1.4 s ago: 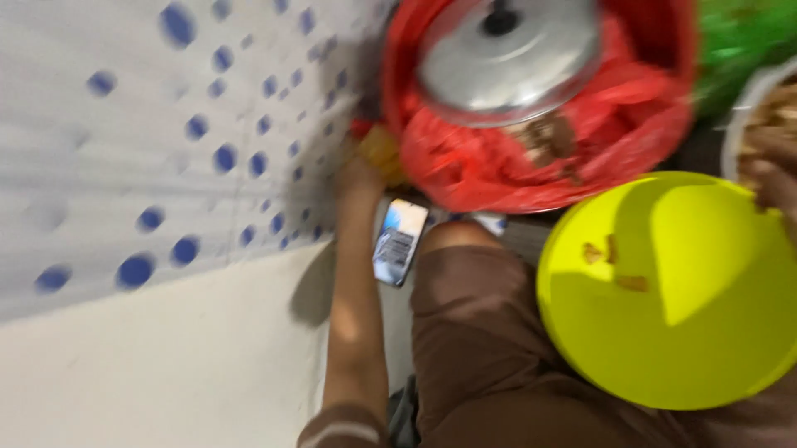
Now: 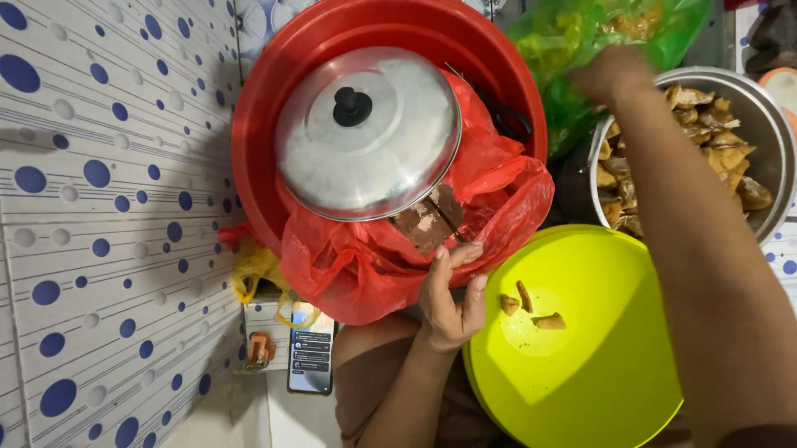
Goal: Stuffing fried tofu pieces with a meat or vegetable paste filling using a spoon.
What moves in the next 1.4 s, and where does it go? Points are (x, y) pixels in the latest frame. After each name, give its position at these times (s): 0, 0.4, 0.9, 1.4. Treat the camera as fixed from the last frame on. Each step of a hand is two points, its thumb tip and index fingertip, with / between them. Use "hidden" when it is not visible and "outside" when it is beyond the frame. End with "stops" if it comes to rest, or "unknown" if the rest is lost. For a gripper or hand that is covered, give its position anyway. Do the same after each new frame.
green plastic bag: (598, 50) (596, 53) (604, 69) (604, 73)
left hand: (480, 277)/(443, 250) (479, 267)/(443, 242) (481, 258)/(443, 230) (479, 249)/(445, 226)
right hand: (564, 72)/(591, 91) (612, 57)/(593, 57) (603, 63)/(619, 37) (629, 23)/(652, 16)

